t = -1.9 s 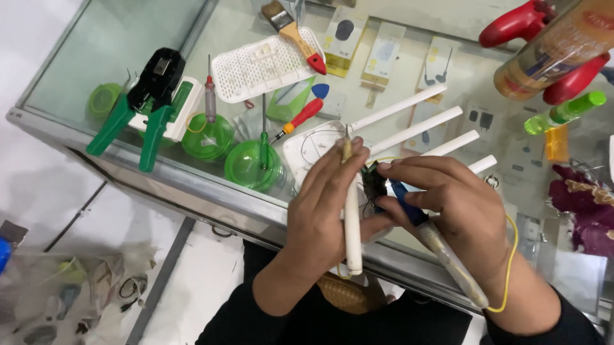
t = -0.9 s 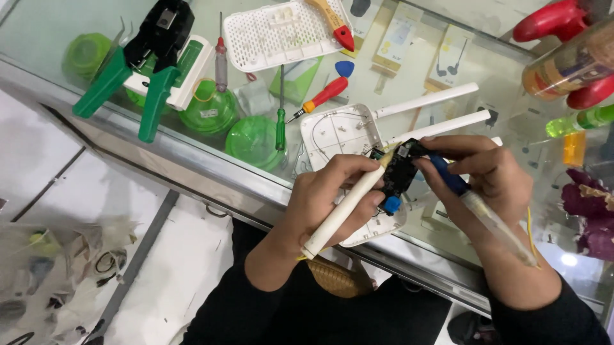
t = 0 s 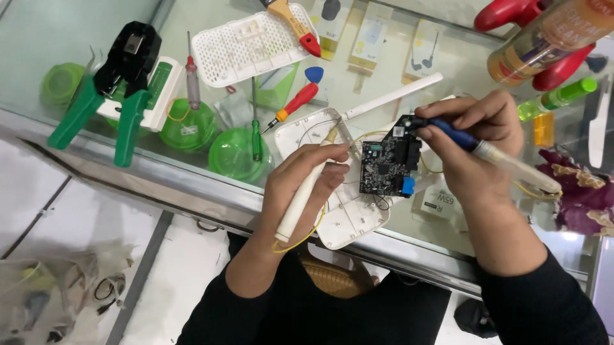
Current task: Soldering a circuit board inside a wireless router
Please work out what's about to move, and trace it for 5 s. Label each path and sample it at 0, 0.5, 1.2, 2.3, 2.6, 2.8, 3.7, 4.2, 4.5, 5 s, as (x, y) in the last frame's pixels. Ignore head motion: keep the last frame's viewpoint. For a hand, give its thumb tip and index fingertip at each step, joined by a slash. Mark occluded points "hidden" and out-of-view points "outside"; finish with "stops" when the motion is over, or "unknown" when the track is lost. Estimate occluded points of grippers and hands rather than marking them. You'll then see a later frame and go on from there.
white test probe with yellow wire: (300, 199) (330, 182) (334, 194) (332, 200) stops
blue and clear tester pen: (489, 153) (486, 176) (498, 227) (489, 218) (495, 208) (491, 207) (499, 214) (490, 206) (481, 222) (494, 209)
black router circuit board: (390, 163) (387, 173) (393, 199) (391, 181) (391, 186) (389, 184) (394, 190) stops
left hand: (339, 174)/(344, 154) (371, 168)/(370, 132) (374, 182)/(379, 177) (373, 186)/(376, 171) (373, 185)/(376, 171) (365, 181)/(373, 167) (375, 185)/(379, 173) (363, 176)/(371, 167) (363, 176)/(370, 168) (372, 184)/(376, 171)
right hand: (420, 129)/(467, 121) (417, 155)/(460, 148) (404, 229)/(439, 203) (402, 200)/(424, 181) (409, 202)/(414, 178) (407, 207)/(412, 180) (415, 210)/(441, 179) (416, 204)/(423, 184) (405, 213)/(427, 193) (408, 204)/(412, 186)

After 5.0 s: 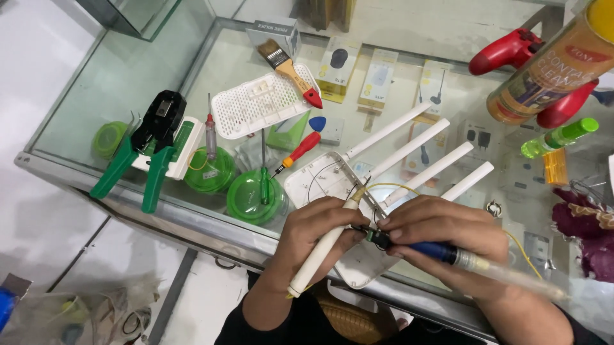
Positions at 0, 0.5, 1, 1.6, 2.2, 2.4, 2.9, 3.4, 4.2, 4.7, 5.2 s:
white test probe with yellow wire: (322, 247) (326, 249) (302, 255) (326, 262) (324, 259) (329, 260) (338, 260) (336, 259) (330, 262) (330, 273) (347, 268)
blue and clear tester pen: (472, 263) (482, 266) (503, 205) (495, 175) (492, 177) (490, 174) (489, 178) (489, 179) (490, 180) (495, 181) (496, 188)
black router circuit board: (376, 238) (380, 235) (395, 217) (397, 209) (397, 209) (397, 209) (398, 213) (398, 214) (396, 212) (400, 213) (404, 211)
left hand: (363, 231)/(365, 219) (368, 234)/(371, 225) (324, 234)/(299, 190) (367, 231)/(359, 213) (364, 225)/(367, 202) (371, 225)/(364, 209) (379, 226)/(373, 212) (380, 225)/(370, 211) (372, 229)/(368, 212) (382, 233)/(379, 220) (392, 223)/(387, 211)
right hand: (390, 255)/(391, 237) (386, 252)/(400, 242) (410, 197)/(428, 190) (415, 173)/(427, 163) (413, 181)/(424, 171) (416, 183)/(425, 172) (410, 188)/(421, 174) (410, 189)/(421, 175) (407, 184)/(419, 175) (410, 185)/(421, 175) (407, 190)/(418, 180)

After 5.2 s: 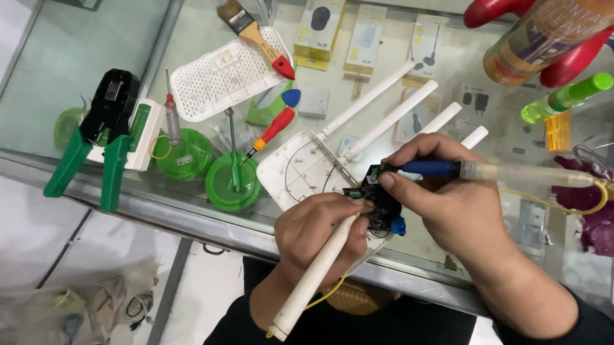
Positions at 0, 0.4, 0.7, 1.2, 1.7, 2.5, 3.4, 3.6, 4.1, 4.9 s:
blue and clear tester pen: (487, 172) (486, 171) (485, 176) (487, 171) (486, 171) (482, 171) (487, 167) (487, 166) (481, 160) (484, 160)
black router circuit board: (380, 203) (380, 204) (378, 208) (380, 213) (381, 213) (378, 213) (380, 211) (380, 211) (383, 214) (386, 215)
right hand: (385, 177)/(398, 163) (383, 182)/(399, 166) (381, 186)/(396, 172) (383, 190)/(398, 176) (383, 190)/(396, 176) (382, 190)/(395, 177) (386, 187)/(398, 174) stops

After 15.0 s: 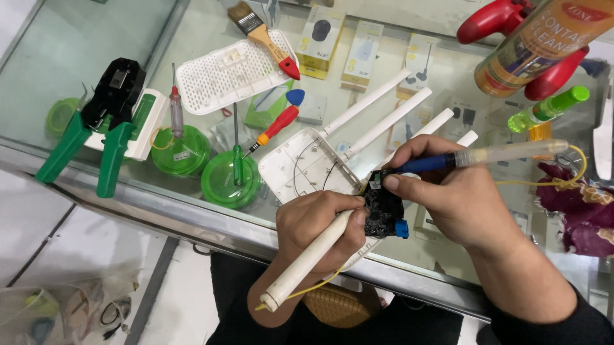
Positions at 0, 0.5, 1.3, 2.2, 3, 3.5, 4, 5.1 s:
blue and clear tester pen: (473, 157) (473, 157) (473, 158) (473, 158) (480, 158) (480, 159) (479, 158) (493, 148)
right hand: (388, 182)/(396, 169) (388, 182)/(396, 169) (388, 184)/(397, 170) (387, 185)/(396, 170) (391, 182)/(399, 167) (390, 184)/(400, 167) (390, 181)/(399, 167) (403, 166)/(416, 154)

